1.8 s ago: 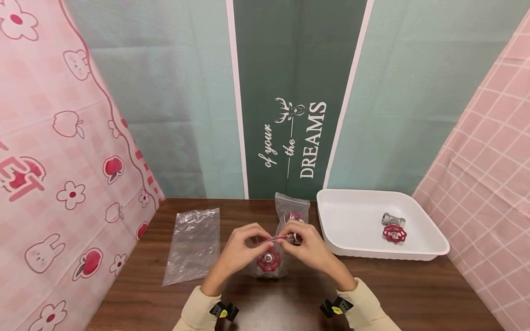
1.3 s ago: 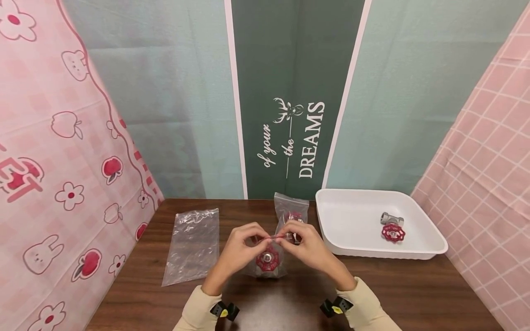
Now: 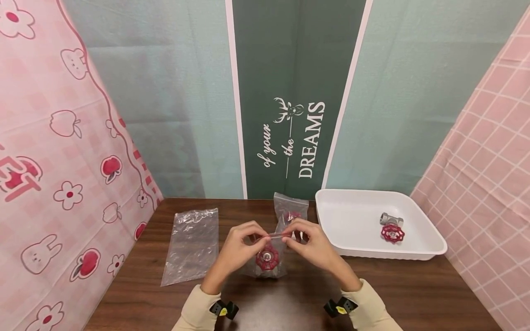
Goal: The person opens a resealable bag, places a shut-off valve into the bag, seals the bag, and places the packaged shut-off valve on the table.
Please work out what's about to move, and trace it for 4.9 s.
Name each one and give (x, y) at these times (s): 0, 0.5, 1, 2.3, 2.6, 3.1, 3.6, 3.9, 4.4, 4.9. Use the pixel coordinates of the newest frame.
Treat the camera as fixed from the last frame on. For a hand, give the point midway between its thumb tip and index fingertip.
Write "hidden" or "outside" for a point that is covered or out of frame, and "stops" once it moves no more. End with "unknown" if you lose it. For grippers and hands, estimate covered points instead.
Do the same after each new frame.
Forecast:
left hand: (275, 242) (274, 241) (274, 241) (275, 237) (274, 234) (261, 224) (248, 238) (260, 255) (268, 259) (265, 256)
right hand: (287, 241) (291, 239) (289, 239) (280, 237) (275, 252) (274, 257) stops

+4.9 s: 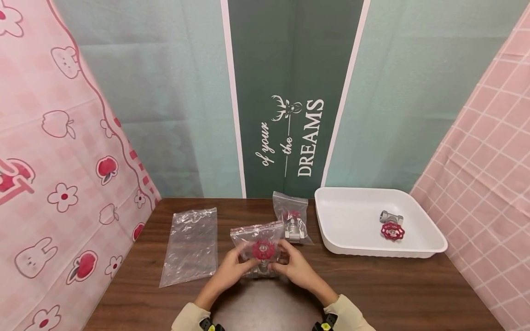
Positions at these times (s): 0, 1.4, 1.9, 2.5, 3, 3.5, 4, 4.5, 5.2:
clear zip bag containing a red-handled valve: (262, 251) (255, 227) (253, 223) stops
left hand: (265, 256) (254, 224) (252, 219) (251, 217) (252, 218) (251, 217) (247, 218) (244, 219) (230, 225)
right hand: (272, 259) (267, 229) (265, 224) (265, 220) (267, 219) (267, 221) (267, 221) (268, 222) (267, 229)

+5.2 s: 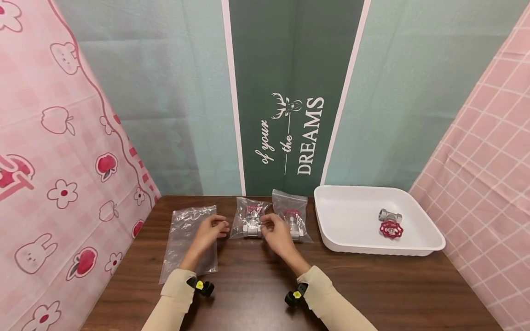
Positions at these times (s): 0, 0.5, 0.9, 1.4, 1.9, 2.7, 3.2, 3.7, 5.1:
empty clear zip bag: (190, 243) (190, 243) (190, 243) (190, 243) (195, 243) (197, 247) (197, 247) (205, 244) (247, 238)
left hand: (229, 223) (214, 228) (197, 229) (178, 234) (177, 235) (172, 237) (177, 237) (187, 233) (230, 230)
right hand: (266, 226) (249, 236) (235, 238) (227, 238) (223, 238) (224, 237) (225, 235) (232, 234) (276, 231)

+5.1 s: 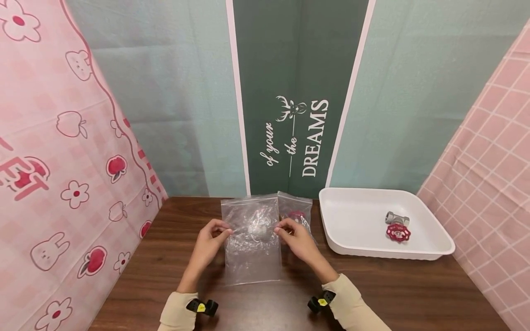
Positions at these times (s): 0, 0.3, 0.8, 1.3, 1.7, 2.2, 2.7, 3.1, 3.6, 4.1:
empty clear zip bag: (252, 239) (261, 238) (273, 235) (278, 237) (279, 236) (282, 234) (279, 239) (276, 244) (271, 252) (265, 261)
left hand: (235, 231) (243, 230) (254, 228) (260, 228) (259, 226) (265, 226) (277, 218) (280, 213) (282, 225) (289, 236)
right hand: (280, 232) (289, 231) (302, 224) (308, 220) (309, 220) (310, 220) (304, 234) (299, 243) (297, 241) (292, 238)

